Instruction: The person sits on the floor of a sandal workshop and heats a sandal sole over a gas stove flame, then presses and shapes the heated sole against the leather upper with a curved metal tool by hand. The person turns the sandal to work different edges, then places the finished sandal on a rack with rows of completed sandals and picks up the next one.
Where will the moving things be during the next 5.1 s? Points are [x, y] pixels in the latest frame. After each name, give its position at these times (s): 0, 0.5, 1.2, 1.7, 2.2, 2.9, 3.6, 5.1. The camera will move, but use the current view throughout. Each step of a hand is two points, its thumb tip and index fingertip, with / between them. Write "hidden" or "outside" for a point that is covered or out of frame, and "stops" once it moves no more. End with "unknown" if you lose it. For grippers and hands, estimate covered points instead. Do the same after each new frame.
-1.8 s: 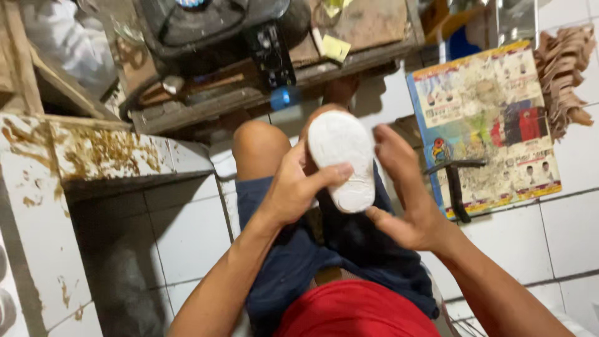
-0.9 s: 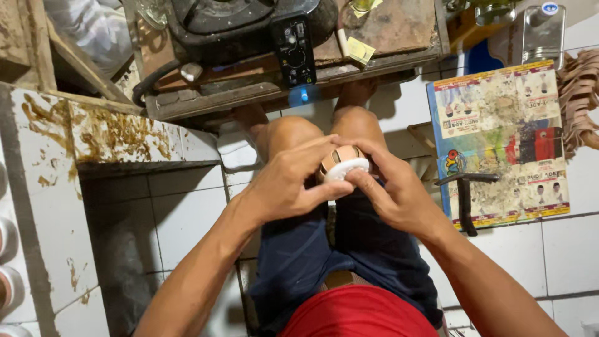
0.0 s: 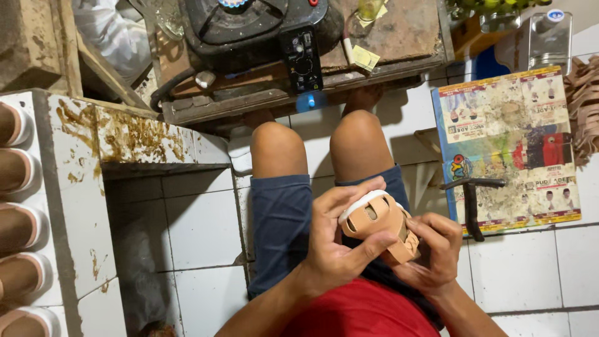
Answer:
tan sandal with white sole: [379, 225] [375, 218] [409, 188] [486, 144] [488, 142] [454, 114] [331, 176] hidden
left hand: [390, 239]/[351, 187] [385, 223]/[346, 199] [392, 222]/[350, 176] [385, 203]/[383, 183] [377, 197]/[378, 184] [400, 182]/[375, 137] [330, 202]/[338, 162] unknown
right hand: [381, 239]/[413, 221] [370, 245]/[402, 217] [411, 212]/[437, 194] [474, 150]/[511, 145] [486, 143]/[478, 142] [467, 146]/[430, 130] [383, 193]/[351, 155] [321, 112]/[330, 105]

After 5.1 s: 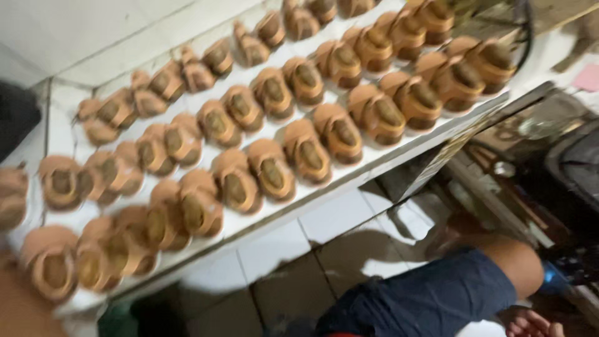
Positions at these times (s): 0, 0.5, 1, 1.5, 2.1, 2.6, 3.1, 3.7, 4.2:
white sandal sole: hidden hidden hidden hidden [426, 230] [420, 229] [493, 208] outside outside
right hand: [544, 303]/[549, 307] [504, 249]/[522, 232] [535, 228]/[583, 220] outside outside outside outside outside outside

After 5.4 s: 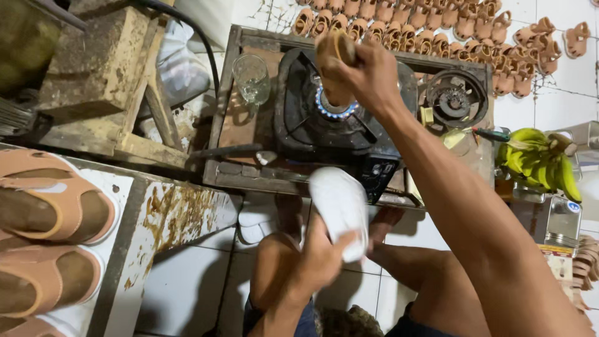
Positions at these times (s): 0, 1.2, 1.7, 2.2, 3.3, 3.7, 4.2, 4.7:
tan sandal upper on a last: [337, 66] [315, 58] [422, 221] [410, 334] outside outside outside outside
white sandal sole: [340, 211] [333, 198] [334, 219] [383, 316] outside stops
left hand: [360, 227]/[354, 204] [296, 181]/[326, 158] [300, 198]/[329, 177] [362, 319]/[379, 272] outside outside outside outside
right hand: [329, 63]/[341, 47] [307, 57]/[324, 53] [457, 207]/[409, 190] outside/[437, 315] outside outside outside outside

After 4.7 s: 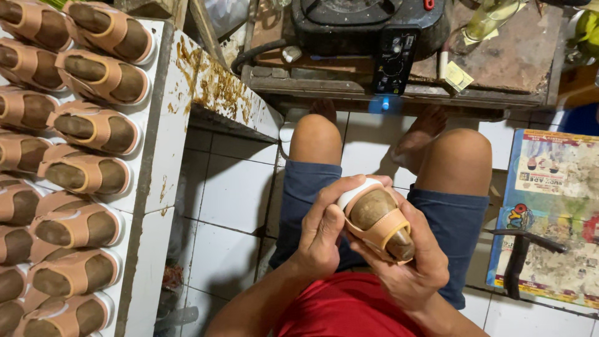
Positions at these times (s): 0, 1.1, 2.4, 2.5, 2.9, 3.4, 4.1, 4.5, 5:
tan sandal upper on a last: [380, 223] [451, 310] [396, 313] [397, 314] [390, 247] [419, 149] [402, 193] [379, 232] [387, 251]
white sandal sole: [359, 196] [431, 270] [396, 279] [394, 280] [413, 235] [416, 166] [397, 214] [405, 232] [413, 245]
left hand: [333, 210]/[360, 180] [388, 317]/[423, 258] [380, 290]/[394, 277] [384, 312]/[394, 281] [390, 236]/[396, 183] [424, 182]/[426, 133] [408, 221]/[411, 186] [379, 212]/[393, 180] [382, 241]/[394, 203]
right hand: [351, 241]/[403, 202] [490, 305]/[480, 256] [399, 315]/[430, 276] [398, 312]/[434, 274] [389, 299]/[389, 248] [433, 181]/[453, 150] [409, 225]/[406, 214] [381, 282]/[402, 227] [423, 252]/[420, 222]

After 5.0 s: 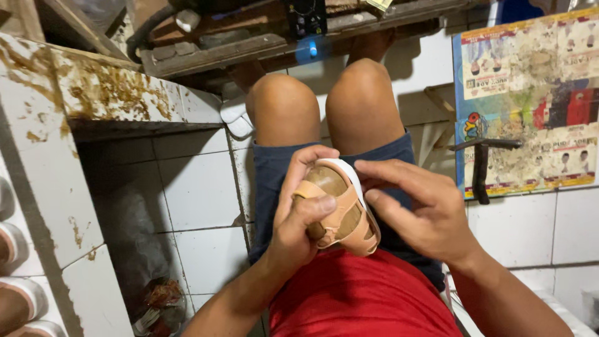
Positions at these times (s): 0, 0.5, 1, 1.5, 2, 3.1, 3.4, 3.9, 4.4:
tan sandal upper on a last: [335, 210] [348, 193] [370, 236] [340, 179] [336, 176] [339, 171] [340, 167] [351, 198] [350, 198]
white sandal sole: [359, 195] [362, 169] [370, 194] [363, 171] [358, 170] [358, 160] [357, 148] [369, 186] [376, 190]
dark metal cobbler's hammer: [482, 153] [482, 153] [483, 149] [437, 148] [429, 169] [443, 216] [457, 210] [450, 166] [439, 145]
left hand: [325, 202]/[331, 156] [364, 204]/[347, 155] [410, 250]/[349, 208] [333, 164]/[343, 130] [327, 159]/[341, 132] [313, 145]/[328, 122] [293, 146]/[308, 129] [361, 217]/[355, 184] [364, 200]/[361, 182]
right hand: [373, 197]/[362, 167] [387, 209]/[385, 175] [466, 159]/[487, 129] [411, 149]/[391, 145] [385, 180]/[370, 165] [408, 214]/[390, 198] [430, 204]/[409, 185] [429, 178]/[394, 176] [410, 176]/[384, 169]

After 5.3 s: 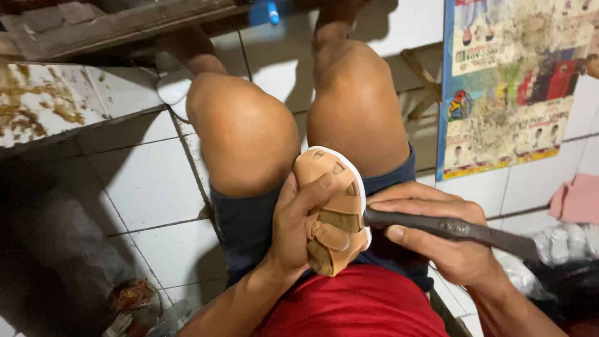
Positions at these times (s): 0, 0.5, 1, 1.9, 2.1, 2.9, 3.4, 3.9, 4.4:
tan sandal upper on a last: [329, 212] [326, 208] [324, 199] [331, 203] [330, 204] [326, 202] [326, 202] [328, 206] [332, 203]
white sandal sole: [361, 197] [356, 195] [355, 181] [360, 190] [358, 191] [356, 185] [355, 184] [355, 180] [358, 178]
dark metal cobbler's hammer: [449, 229] [440, 228] [444, 245] [453, 180] [457, 181] [446, 205] [441, 215] [448, 196] [462, 183]
left hand: [330, 176]/[339, 169] [310, 168]/[329, 161] [325, 176]/[326, 159] [333, 180]/[332, 161] [337, 181]/[332, 163] [329, 182]/[328, 163] [328, 179]/[325, 158] [340, 191]/[330, 166] [353, 203]/[340, 179]
right hand: [392, 229]/[380, 205] [404, 233]/[378, 216] [381, 231]/[370, 205] [411, 186]/[385, 171] [397, 194]/[378, 174] [390, 211]/[374, 191] [387, 203]/[378, 182] [398, 198]/[380, 178] [406, 203]/[381, 181]

